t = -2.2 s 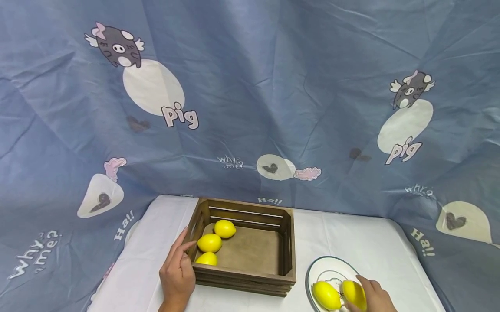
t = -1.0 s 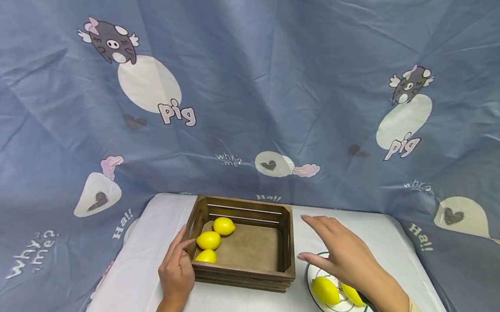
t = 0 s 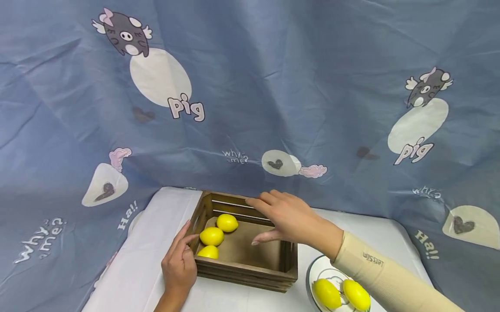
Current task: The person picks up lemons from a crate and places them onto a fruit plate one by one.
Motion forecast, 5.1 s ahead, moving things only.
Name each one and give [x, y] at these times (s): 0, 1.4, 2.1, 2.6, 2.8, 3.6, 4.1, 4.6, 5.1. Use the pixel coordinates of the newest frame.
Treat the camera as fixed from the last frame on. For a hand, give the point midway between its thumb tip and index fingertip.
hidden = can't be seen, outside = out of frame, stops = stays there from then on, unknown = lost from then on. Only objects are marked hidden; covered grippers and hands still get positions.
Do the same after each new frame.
yellow lemon: [227, 223] [227, 223] [224, 225] [231, 232] [233, 232] stops
right hand: [244, 222] [224, 228] [218, 228] [222, 236] [224, 237] stops

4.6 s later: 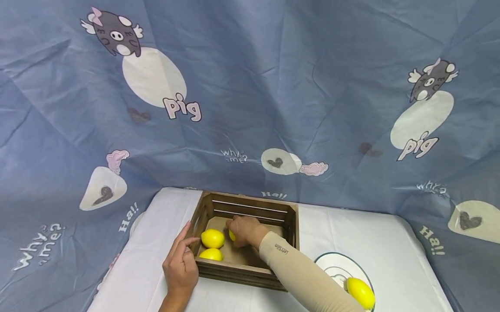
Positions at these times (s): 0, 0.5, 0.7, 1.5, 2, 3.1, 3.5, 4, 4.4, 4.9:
yellow lemon: [237, 233] [237, 234] [237, 234] [236, 234] [234, 230] [239, 234] [249, 239] [266, 248] [286, 258] [315, 276]
right hand: [228, 236] [228, 239] [228, 240] [226, 240] [224, 235] [228, 239] [237, 242] [254, 249] [270, 258] [296, 272]

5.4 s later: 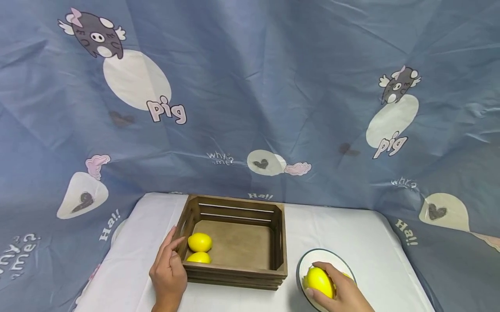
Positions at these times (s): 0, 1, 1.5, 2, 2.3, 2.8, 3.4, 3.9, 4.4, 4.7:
yellow lemon: [320, 283] [338, 278] [329, 267] [319, 260] stops
right hand: [304, 276] [325, 272] [318, 262] [310, 256] [309, 256] [308, 256] [308, 251] [306, 236] [285, 226] [263, 227]

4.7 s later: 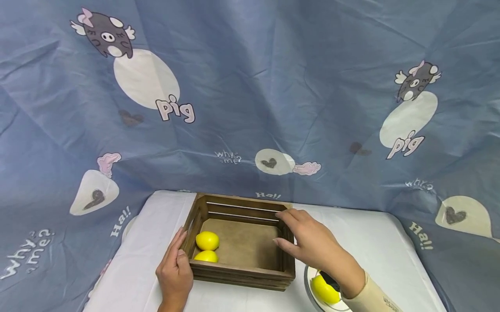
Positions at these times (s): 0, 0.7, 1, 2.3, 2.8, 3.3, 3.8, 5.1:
yellow lemon: [207, 241] [207, 241] [207, 241] [207, 241] [207, 241] [206, 240] [212, 241] [222, 238]
right hand: [271, 228] [241, 232] [238, 232] [215, 235] [210, 240] [203, 241] [208, 243] [219, 241]

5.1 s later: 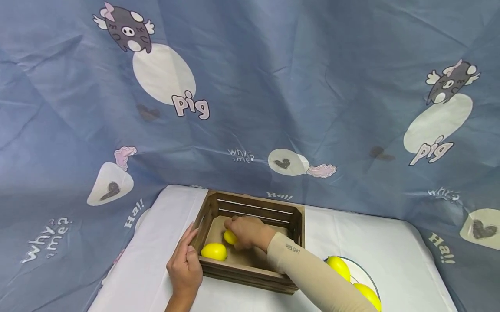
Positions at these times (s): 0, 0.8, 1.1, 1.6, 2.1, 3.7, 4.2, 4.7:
yellow lemon: [232, 237] [241, 235] [249, 236] [276, 234] [320, 243] hidden hidden outside
right hand: [228, 239] [233, 237] [240, 236] [265, 235] [306, 242] unknown

